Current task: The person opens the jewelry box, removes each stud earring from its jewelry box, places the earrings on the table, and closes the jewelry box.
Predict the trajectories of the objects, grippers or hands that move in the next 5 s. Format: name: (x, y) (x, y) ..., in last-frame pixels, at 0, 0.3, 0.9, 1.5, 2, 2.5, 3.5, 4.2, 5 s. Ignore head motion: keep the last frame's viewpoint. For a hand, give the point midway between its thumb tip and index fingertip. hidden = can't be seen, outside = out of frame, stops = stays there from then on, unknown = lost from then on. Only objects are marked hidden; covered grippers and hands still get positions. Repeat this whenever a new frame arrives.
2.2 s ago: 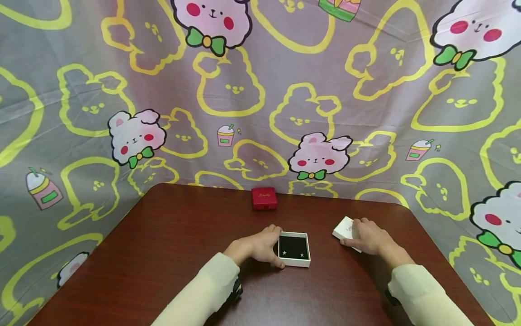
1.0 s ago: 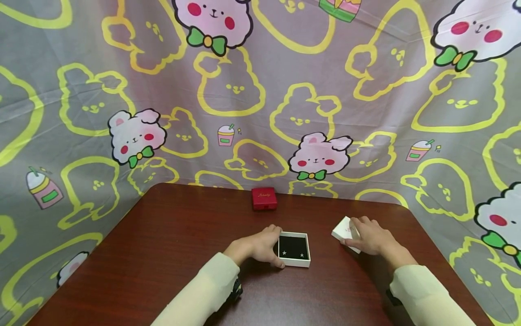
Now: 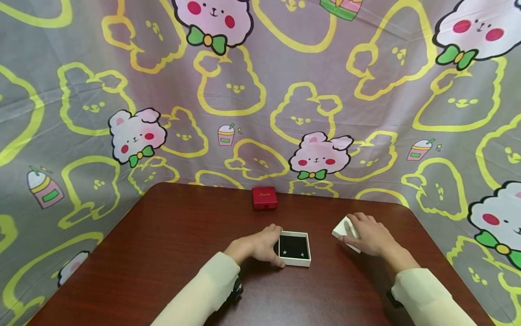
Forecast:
right hand: (345, 228) (343, 227) (341, 228) (336, 230) (333, 232) (330, 233) (324, 235) (317, 240) (308, 247)

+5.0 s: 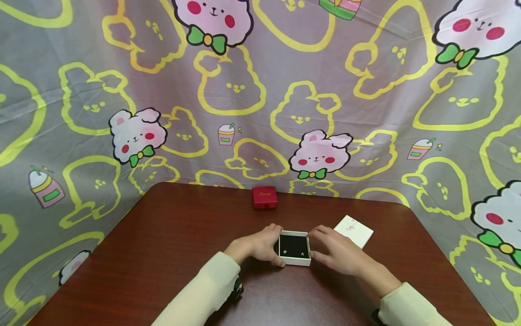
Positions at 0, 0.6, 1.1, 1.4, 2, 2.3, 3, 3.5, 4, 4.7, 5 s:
right hand: (308, 246) (304, 249) (302, 251) (301, 253) (300, 251) (298, 250) (300, 252) (301, 254) (303, 256) stops

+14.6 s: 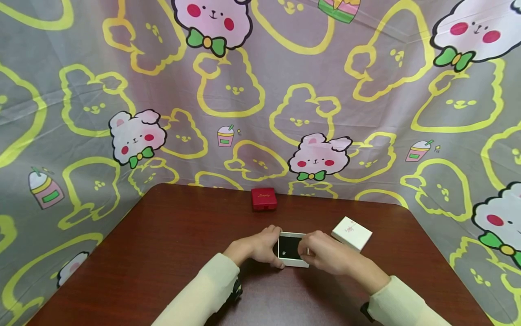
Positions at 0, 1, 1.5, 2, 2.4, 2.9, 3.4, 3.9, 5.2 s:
right hand: (302, 259) (301, 267) (300, 274) (299, 281) (300, 284) (299, 288) (299, 292) (299, 296) (297, 275)

